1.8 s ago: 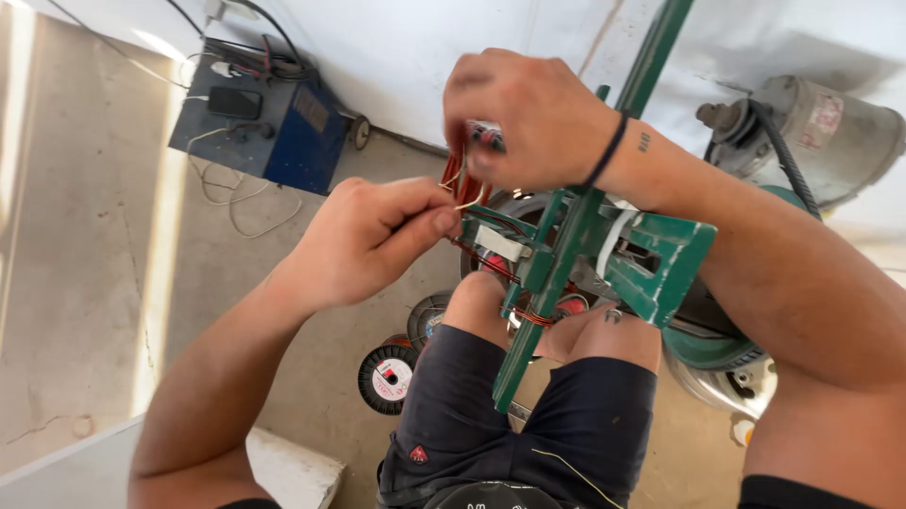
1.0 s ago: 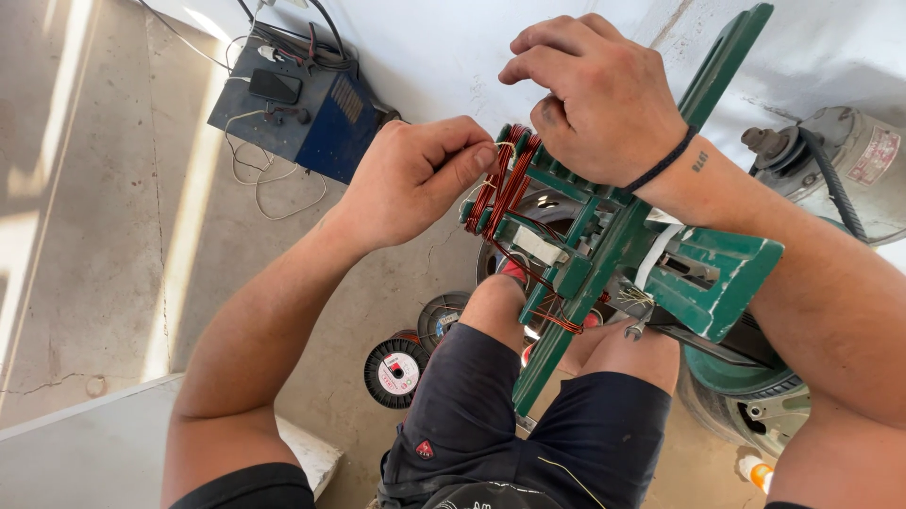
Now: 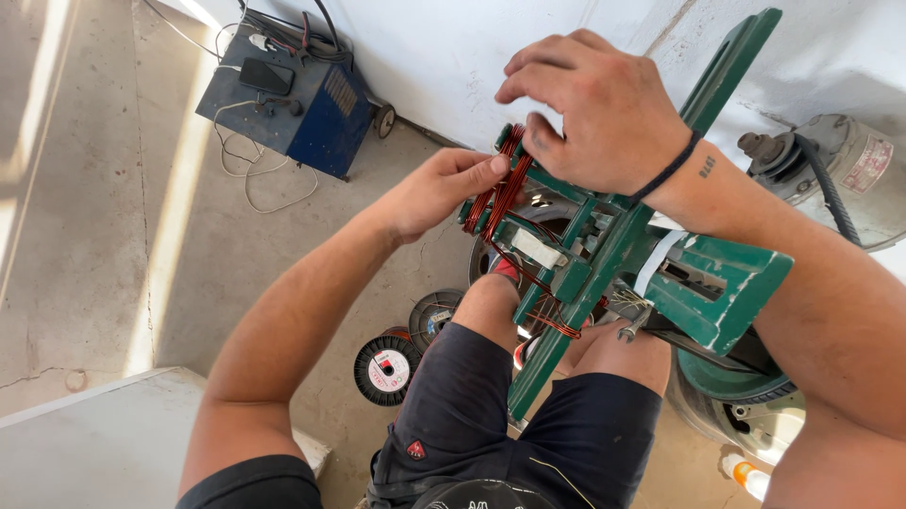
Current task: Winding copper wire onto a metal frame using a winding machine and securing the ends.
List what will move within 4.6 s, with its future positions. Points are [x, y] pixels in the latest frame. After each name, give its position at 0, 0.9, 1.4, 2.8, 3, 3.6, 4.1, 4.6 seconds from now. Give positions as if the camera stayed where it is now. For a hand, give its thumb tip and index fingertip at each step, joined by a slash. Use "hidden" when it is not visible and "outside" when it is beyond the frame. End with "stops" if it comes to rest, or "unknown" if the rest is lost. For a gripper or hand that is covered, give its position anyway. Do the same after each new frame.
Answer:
pale tying string: [503, 173] [494, 183] [492, 196] [499, 176] [505, 173] [518, 171] [529, 180] [519, 182]
left hand: [506, 161]/[527, 192] [484, 191]/[482, 201] [475, 209]/[475, 214] [478, 185]/[490, 189] [491, 190]/[499, 191] [492, 212]/[484, 214] [525, 189]/[501, 131] [522, 193]/[504, 186]
right hand: [539, 116]/[510, 102] [525, 191]/[540, 177] [530, 189]/[532, 174] [519, 186]/[515, 170] [517, 190]/[517, 176] [545, 128]/[552, 130] [555, 167]/[559, 170] [536, 176]/[511, 148]

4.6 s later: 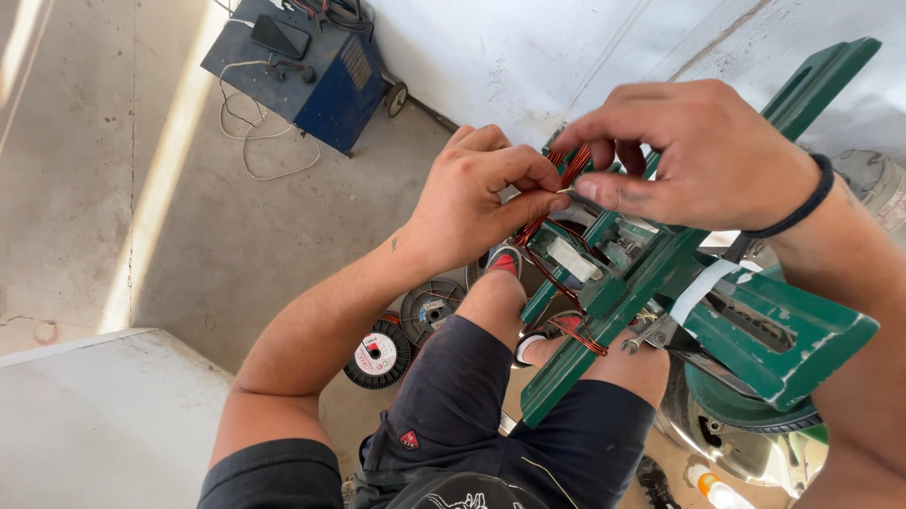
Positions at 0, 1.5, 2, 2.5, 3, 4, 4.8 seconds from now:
green metal winding frame: [651, 271] [651, 271] [651, 271] [651, 271] [651, 271] [651, 271] [565, 359]
pale tying string: [566, 189] [546, 179] [547, 182] [547, 182] [543, 178] hidden hidden
left hand: [567, 201]/[550, 192] [547, 192]/[541, 192] [539, 191]/[535, 187] [544, 185]/[536, 183] [543, 185]/[542, 202] [500, 327]/[496, 301] [482, 377]/[503, 356]
right hand: [586, 186]/[563, 152] [569, 186]/[564, 183] [557, 196]/[548, 169] [575, 195]/[570, 190] [548, 197]/[557, 186] unknown

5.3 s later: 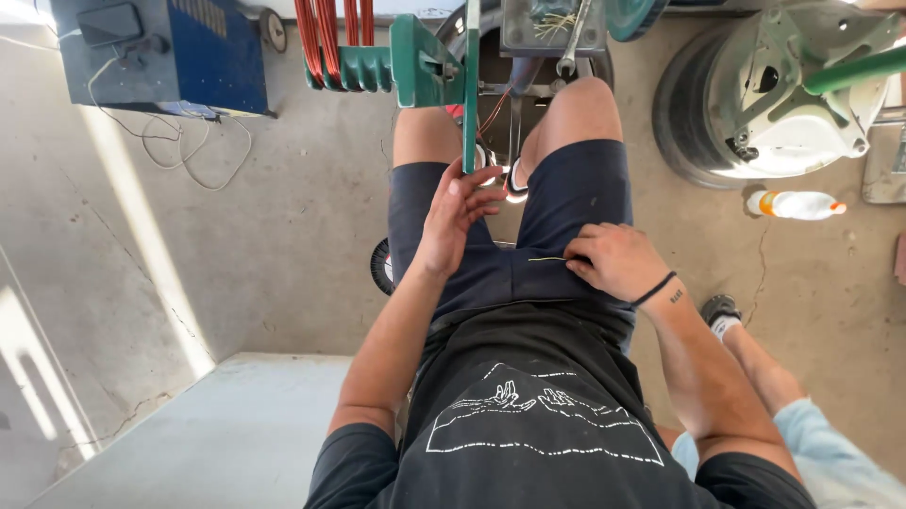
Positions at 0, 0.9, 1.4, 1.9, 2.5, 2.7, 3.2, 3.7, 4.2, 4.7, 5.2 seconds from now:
green metal winding frame: [446, 68] [430, 46] stops
pale tying string: [549, 259] hidden hidden hidden [593, 273] [589, 274] [557, 230] [535, 169] [533, 170] [529, 166] [540, 177]
left hand: [454, 186]/[468, 156] [530, 209]/[536, 200] [560, 222]/[571, 206] [561, 242]/[565, 232] [556, 254]/[555, 247] [563, 253]/[562, 246] [554, 213]/[554, 205] [518, 143]/[517, 132] [532, 139]/[540, 134] [535, 140]/[539, 142] [546, 167]/[543, 169]
right hand: [572, 268]/[574, 258] [575, 245]/[573, 242] unknown

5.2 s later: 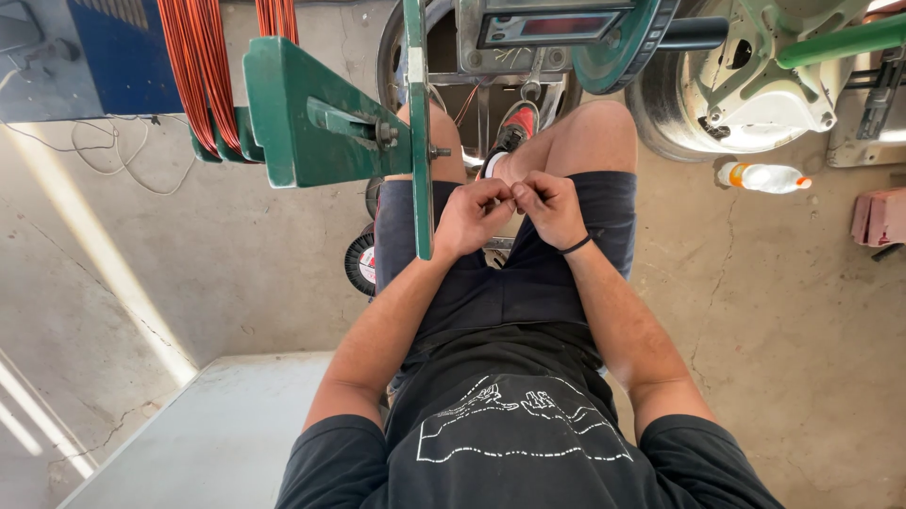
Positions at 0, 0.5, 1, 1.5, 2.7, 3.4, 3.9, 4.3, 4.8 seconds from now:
pale tying string: [511, 195] [509, 185] [512, 186] [510, 182] [511, 181] [507, 187] [520, 230] [505, 308] [522, 239]
pale tying string: hidden hidden hidden hidden hidden hidden hidden [612, 135] [563, 269]
left hand: [514, 205]/[512, 208] [499, 186]/[506, 199] [502, 186]/[509, 192] [507, 186]/[510, 175] [506, 182]/[507, 179] [486, 184]/[491, 187] [496, 312]/[499, 312] [503, 307]/[511, 307] [514, 258]/[544, 216]
right hand: [514, 183]/[520, 206] [515, 183]/[519, 182] [521, 181]/[518, 183] [515, 185]/[517, 186] [508, 187]/[516, 182] [525, 185]/[526, 186] [551, 171]/[551, 169] [634, 159]/[640, 160] [619, 282]/[613, 272]

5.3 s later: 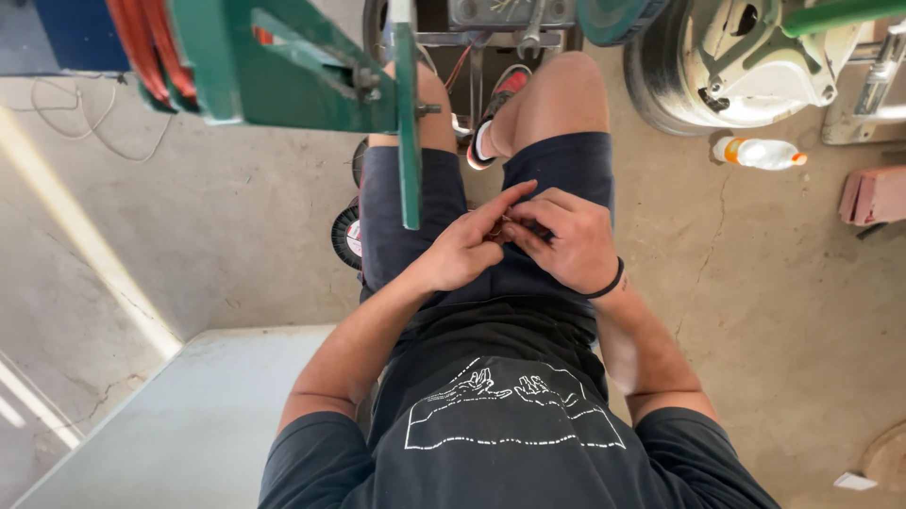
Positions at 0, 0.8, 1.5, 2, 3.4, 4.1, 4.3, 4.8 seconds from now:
pale tying string: [504, 226] [397, 249] [166, 96] hidden [168, 188] [166, 163] [182, 157] [188, 143]
left hand: [495, 252]/[529, 183] [403, 256]/[409, 231] [154, 100]/[162, 96] [192, 109]/[220, 85] [107, 229]/[163, 204] [155, 189]/[184, 172] [169, 156]/[170, 156] [181, 171]/[190, 171]
right hand: [506, 225]/[511, 211] [400, 259]/[402, 247] [431, 248]/[437, 243] [327, 412]/[326, 394] [211, 154]/[238, 156] [168, 133]/[202, 121] [213, 138]/[234, 136] [205, 114]/[238, 119]

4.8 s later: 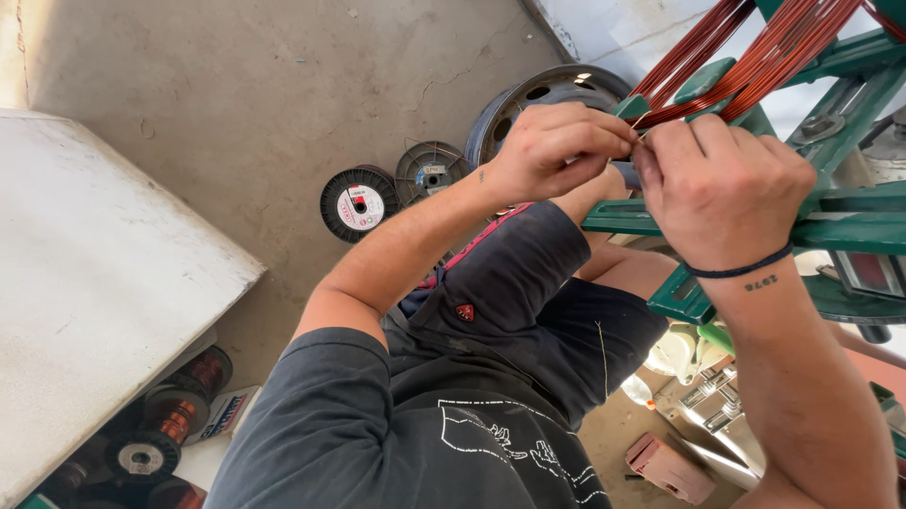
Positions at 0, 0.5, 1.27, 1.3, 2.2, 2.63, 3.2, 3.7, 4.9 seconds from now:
left hand: [607, 142]/[623, 153] [626, 95]/[622, 89] [633, 136]/[649, 153] [635, 141]/[649, 153] [614, 142]/[622, 141] [615, 156]/[626, 154] [626, 95]/[624, 89] [643, 337]/[655, 335] [668, 120]/[641, 74]
right hand: [645, 129]/[674, 160] [674, 164]/[687, 200] [641, 170]/[678, 187] [640, 168]/[676, 186] [646, 139]/[663, 161] [654, 113]/[656, 143] [669, 169]/[678, 199] [696, 217]/[696, 217] [672, 342]/[669, 340]

